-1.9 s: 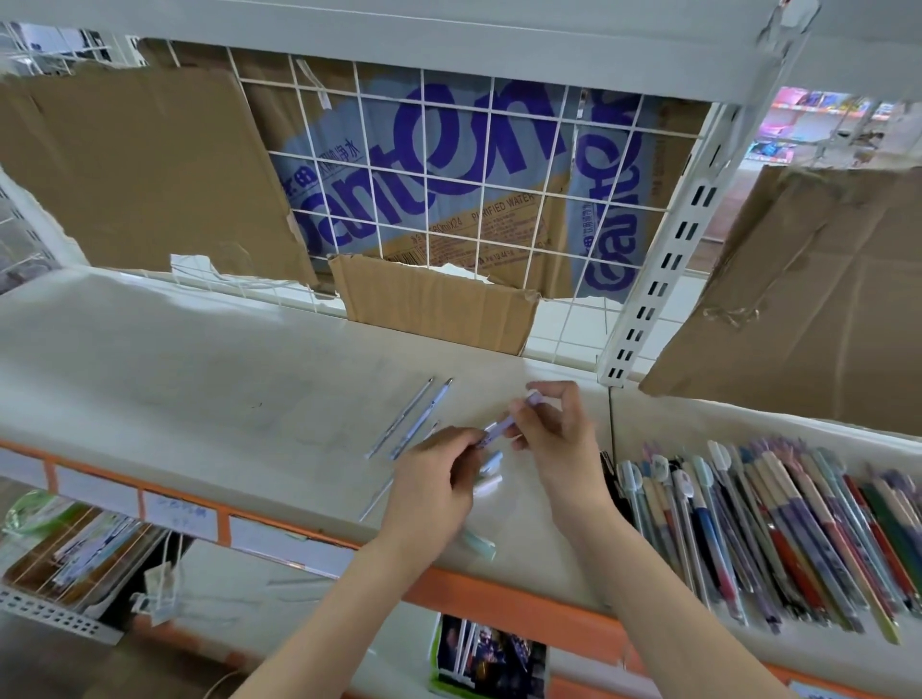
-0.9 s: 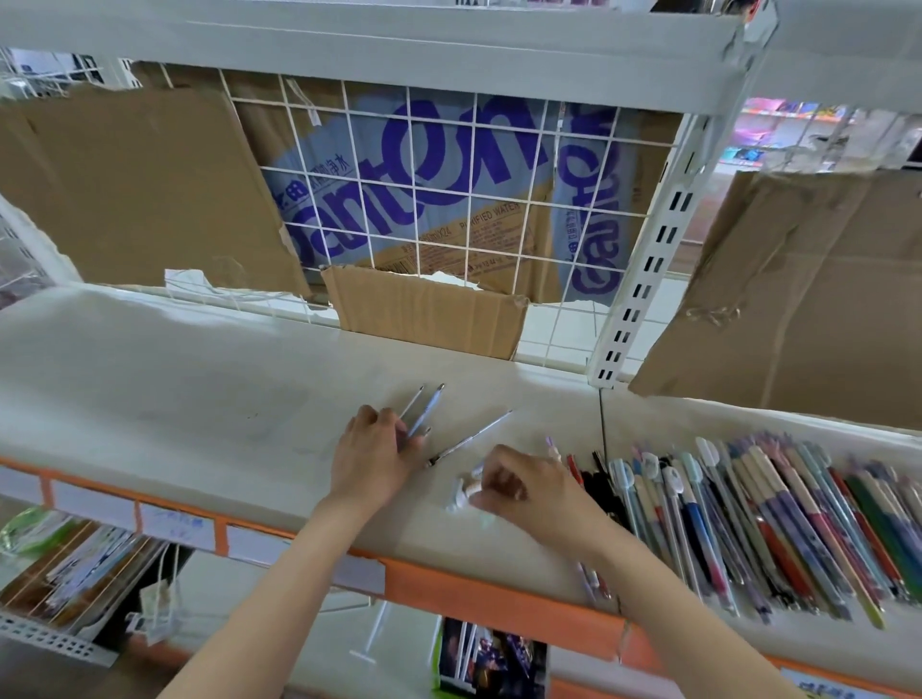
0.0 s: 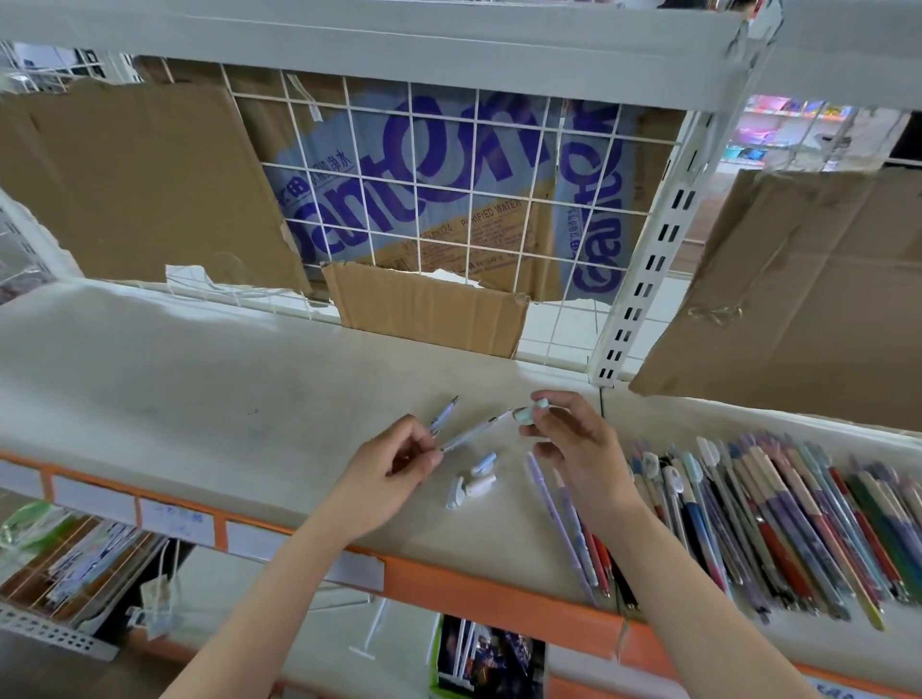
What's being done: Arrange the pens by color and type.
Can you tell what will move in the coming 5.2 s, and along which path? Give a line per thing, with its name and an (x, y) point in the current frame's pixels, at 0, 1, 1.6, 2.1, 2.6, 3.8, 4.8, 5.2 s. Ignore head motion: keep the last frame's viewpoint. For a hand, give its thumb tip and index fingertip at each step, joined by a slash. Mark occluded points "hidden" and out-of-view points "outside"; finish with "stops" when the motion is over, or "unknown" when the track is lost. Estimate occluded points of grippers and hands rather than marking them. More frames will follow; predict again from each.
mint green pen cap: (530, 412) (522, 413) (514, 443) (507, 470) stops
slim pale green pen: (473, 431) (483, 433) (546, 536) stops
slim white pen: (370, 501) (370, 501) (418, 461) (433, 448) (446, 448) (525, 422) hidden hidden
white pen cap: (455, 493) (455, 493) (455, 493) (491, 424) (502, 429) (545, 383) hidden hidden
light blue patterned pen: (442, 415) (442, 415) (442, 415) (442, 415) (442, 415) (392, 372) (448, 441) (443, 458)
left hand: (438, 453)/(430, 459) (461, 456)/(444, 465) (402, 471)/(391, 465) (402, 472)/(411, 481) (407, 473)/(420, 478) (410, 398)/(411, 400) (428, 459)/(427, 469) (422, 472)/(425, 475)
right hand: (532, 413)/(528, 401) (510, 414)/(508, 409) (488, 459)/(477, 454) (483, 434)/(479, 427) (490, 439)/(486, 430) (522, 381)/(531, 377) (473, 477)/(484, 479) (512, 433)/(501, 428)

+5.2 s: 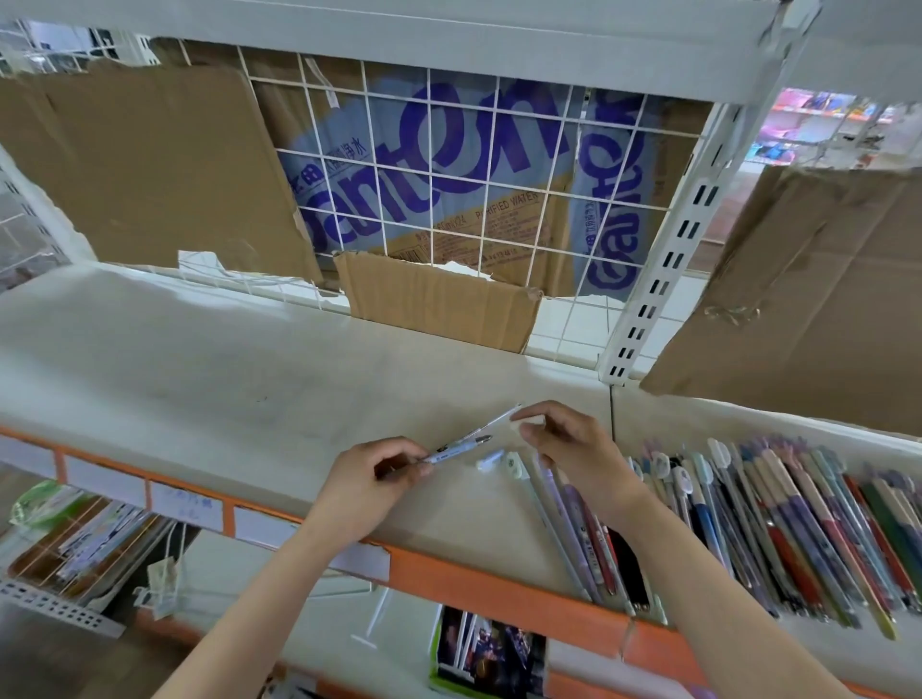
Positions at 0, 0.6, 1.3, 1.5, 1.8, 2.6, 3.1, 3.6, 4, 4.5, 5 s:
light blue patterned pen: (452, 451) (465, 465) (542, 440) (581, 510) (580, 513) (579, 520) (579, 520) hidden hidden hidden hidden
pale pink pen cap: (497, 464) (507, 449) (543, 400) hidden hidden hidden hidden hidden hidden hidden hidden
slim silver-white pen: (487, 425) (487, 425) (487, 425) (487, 425) (487, 424) (487, 429) (501, 444) (530, 446) (518, 448) (522, 421) (413, 464)
light blue pen cap: (490, 460) (490, 460) (490, 460) (490, 460) (489, 457) (530, 412) (535, 418) (531, 423) (528, 427) (523, 432) hidden
left hand: (430, 465)/(433, 468) (442, 476)/(450, 477) (469, 436)/(465, 473) (434, 427)/(440, 429) (475, 432)/(463, 426) (442, 451)/(452, 459) (456, 461)/(468, 470) (493, 464)/(481, 486) (491, 463)/(493, 489) (503, 441)/(513, 467) (406, 483)/(412, 514)
right hand: (521, 428)/(511, 423) (501, 452)/(490, 451) (538, 397)/(533, 392) (552, 431)/(556, 421) (489, 472)/(483, 455) (534, 403)/(530, 399) (543, 407)/(540, 409) (553, 467)/(573, 476) (558, 463)/(562, 477) (529, 402)/(539, 428) (592, 362)/(587, 380)

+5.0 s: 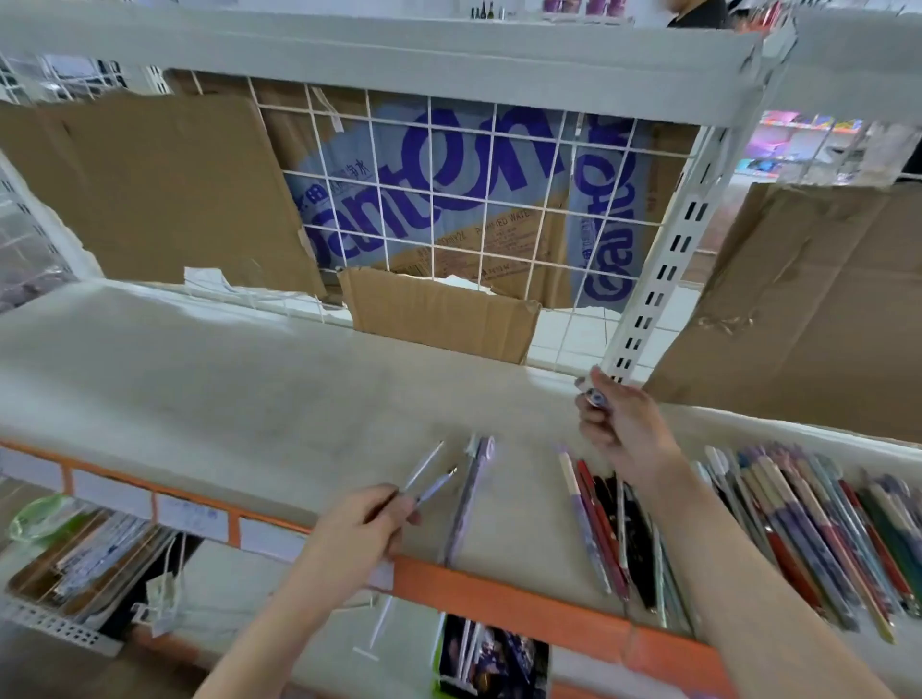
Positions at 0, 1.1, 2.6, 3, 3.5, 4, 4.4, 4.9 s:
slim silver-white pen: (422, 468) (476, 463) (478, 452) (474, 441) (514, 432) hidden hidden hidden
light blue pen cap: hidden (529, 460) (527, 431) (521, 422) (536, 411) hidden hidden hidden
blue-barrelled pen: (434, 487) (471, 484) (489, 460) (493, 449) (518, 436) hidden hidden hidden
pile of assorted pens: (800, 536) (800, 536) (800, 536) (800, 536) (800, 536) (800, 536) (795, 538) (844, 545)
left hand: (409, 493)/(415, 523) (456, 481)/(454, 507) (465, 471)/(465, 496) (472, 462)/(463, 490) (495, 460)/(507, 484) (527, 489)/(504, 457) (732, 525)/(656, 452) (791, 522)/(725, 455)
right hand: (590, 372)/(585, 390) (508, 426)/(508, 426) (538, 418)/(530, 410) (508, 430)/(519, 414) (517, 436)/(526, 400) (586, 474)/(580, 479) (827, 545)/(820, 527) outside/(894, 529)

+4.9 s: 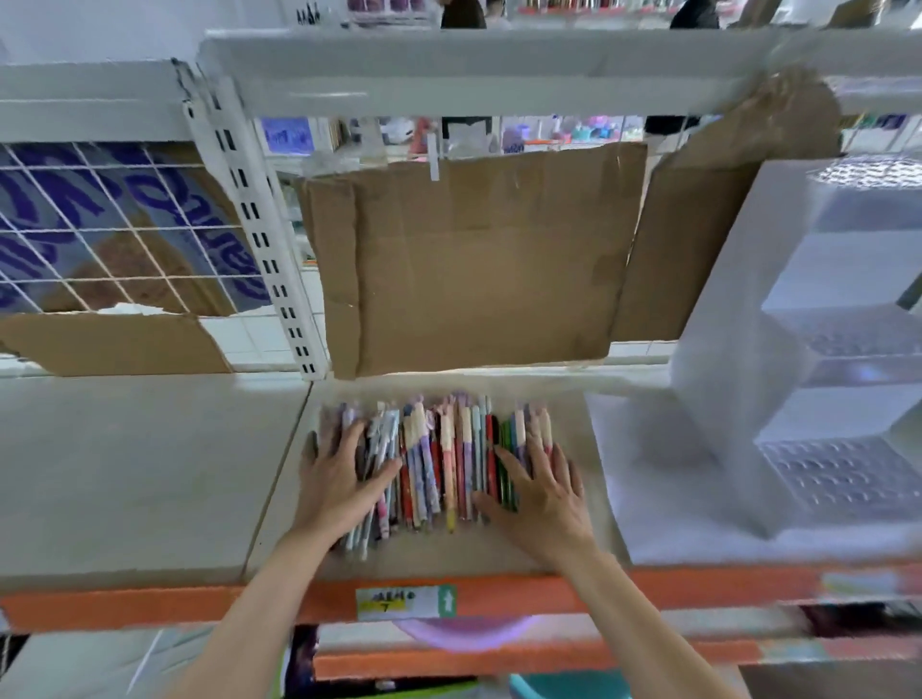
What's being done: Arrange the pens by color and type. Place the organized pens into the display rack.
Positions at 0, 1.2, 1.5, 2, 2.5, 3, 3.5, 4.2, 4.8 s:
pile of assorted pens: (436, 464) (401, 472) (382, 475) (400, 471) stops
bunch of mixed-colour pens: hidden (506, 439) (519, 432) (664, 372) (668, 418) (726, 469) (843, 506) (780, 451) (784, 415)
mint oval-topped pen: hidden hidden hidden hidden (639, 402) (680, 436) (794, 440) (733, 394) (743, 367)
mint oval-topped pen: hidden hidden hidden hidden hidden (703, 449) (826, 485) (757, 415) (765, 384)
left hand: (403, 457)/(367, 414) (477, 472)/(478, 453) (482, 458)/(480, 435) (606, 418)/(650, 404) (749, 433)/(711, 433) (774, 447)/(754, 458) (891, 507)/(882, 508) (817, 422)/(806, 416) (832, 401)/(813, 406)
right hand: (478, 490)/(496, 439) (513, 469)/(543, 415) (521, 462)/(545, 420) (623, 403)/(646, 354) (672, 470)/(665, 391) (802, 466)/(770, 452) (829, 407)/(847, 426) outside (800, 265)/(807, 277)

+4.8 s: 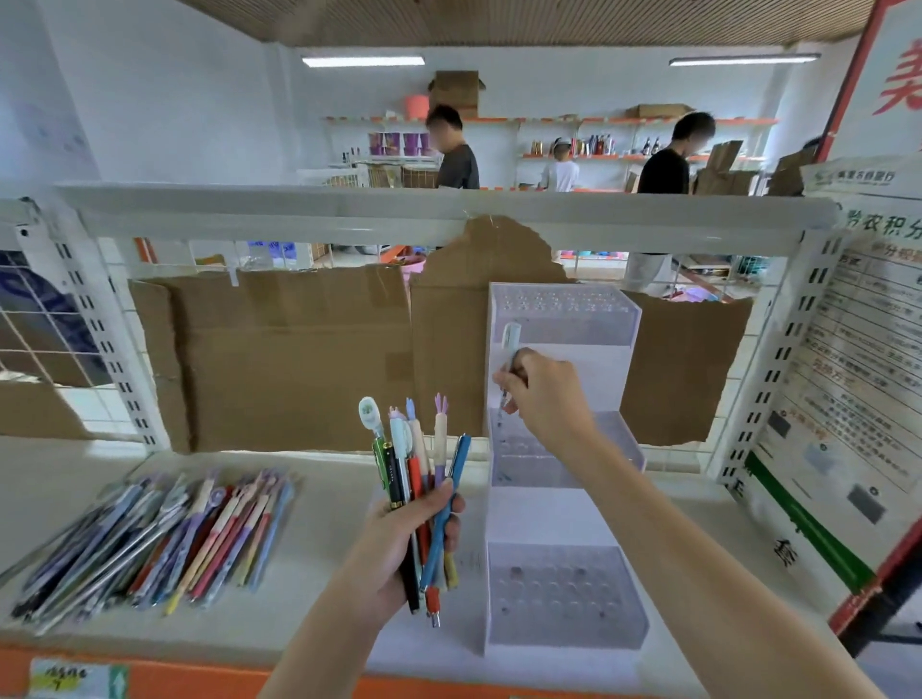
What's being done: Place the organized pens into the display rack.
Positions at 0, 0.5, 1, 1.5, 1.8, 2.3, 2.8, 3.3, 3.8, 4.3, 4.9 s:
bunch of mixed-colour pens: (419, 504) (417, 496) (428, 480) (442, 490) (438, 492) (437, 507) (418, 498) (422, 497) (428, 500) (431, 497) (434, 492)
mint oval-topped pen: (382, 454) (379, 445) (392, 424) (408, 427) (403, 430) (494, 329) (538, 350) (530, 350) (517, 373) (514, 383) (520, 383)
mint oval-topped pen: (405, 473) (405, 465) (417, 452) (430, 459) (427, 460) (446, 459) (407, 455) (412, 456) (419, 458) (423, 456) (424, 451)
left hand: (459, 493)/(463, 499) (458, 486)/(464, 490) (473, 467)/(478, 462) (486, 481)/(490, 473) (479, 482)/(482, 476) (469, 500)/(469, 497) (452, 478)/(453, 476) (458, 477)/(460, 471) (467, 481)/(469, 478) (471, 478)/(471, 472) (472, 471)/(475, 472)
right hand: (498, 368)/(505, 380) (488, 373)/(503, 375) (467, 400)/(489, 437) (457, 404)/(469, 427) (449, 397)/(467, 401) (515, 261)/(523, 279) (539, 318)/(543, 326) (534, 324)/(533, 323) (516, 371)/(518, 377) (513, 388)/(518, 391) (519, 396)/(525, 400)

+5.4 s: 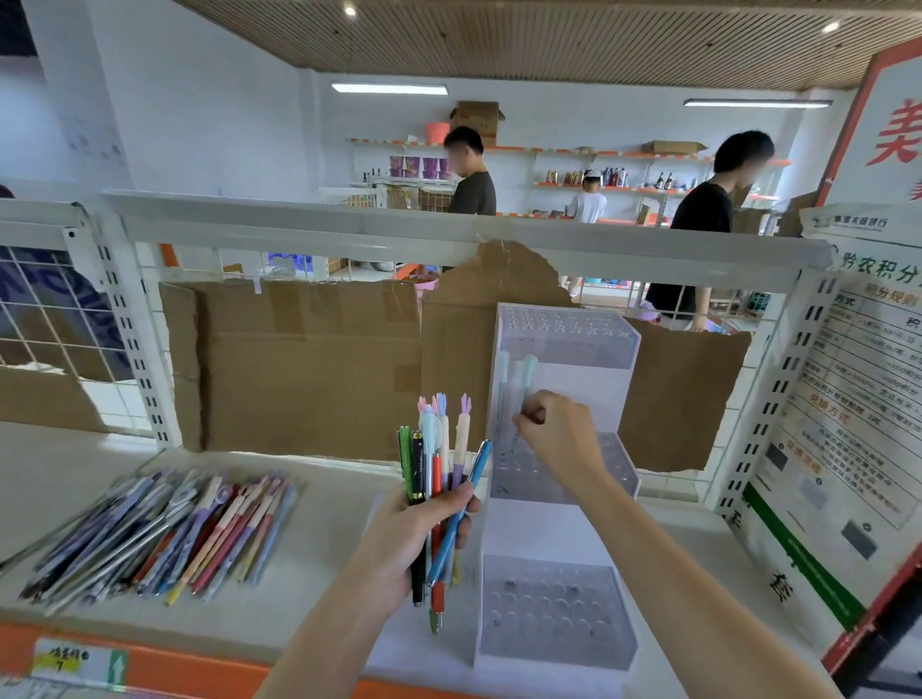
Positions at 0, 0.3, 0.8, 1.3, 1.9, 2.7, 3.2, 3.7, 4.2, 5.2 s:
bunch of mixed-colour pens: (435, 507) (431, 512) (419, 515) (417, 516) (416, 517) (439, 530) (434, 536) (425, 530) (430, 516) (443, 512)
mint oval-topped pen: (429, 467) (423, 471) (411, 472) (409, 471) (408, 473) (430, 486) (429, 481) (538, 395) (548, 378) (540, 404)
left hand: (476, 490)/(478, 485) (471, 495)/(474, 497) (461, 498)/(463, 493) (457, 498)/(459, 489) (455, 500)/(456, 490) (478, 523)/(482, 514) (474, 514)/(476, 512) (466, 513)/(466, 509) (471, 500)/(471, 497) (484, 496)/(487, 491)
right hand: (518, 411)/(520, 414) (509, 411)/(524, 411) (513, 381)/(534, 372) (493, 343)/(513, 343) (511, 353)/(517, 358) (483, 402)/(473, 402) (426, 448)/(417, 424) (554, 310)/(567, 308) (546, 326)/(566, 324) (539, 382)/(545, 354)

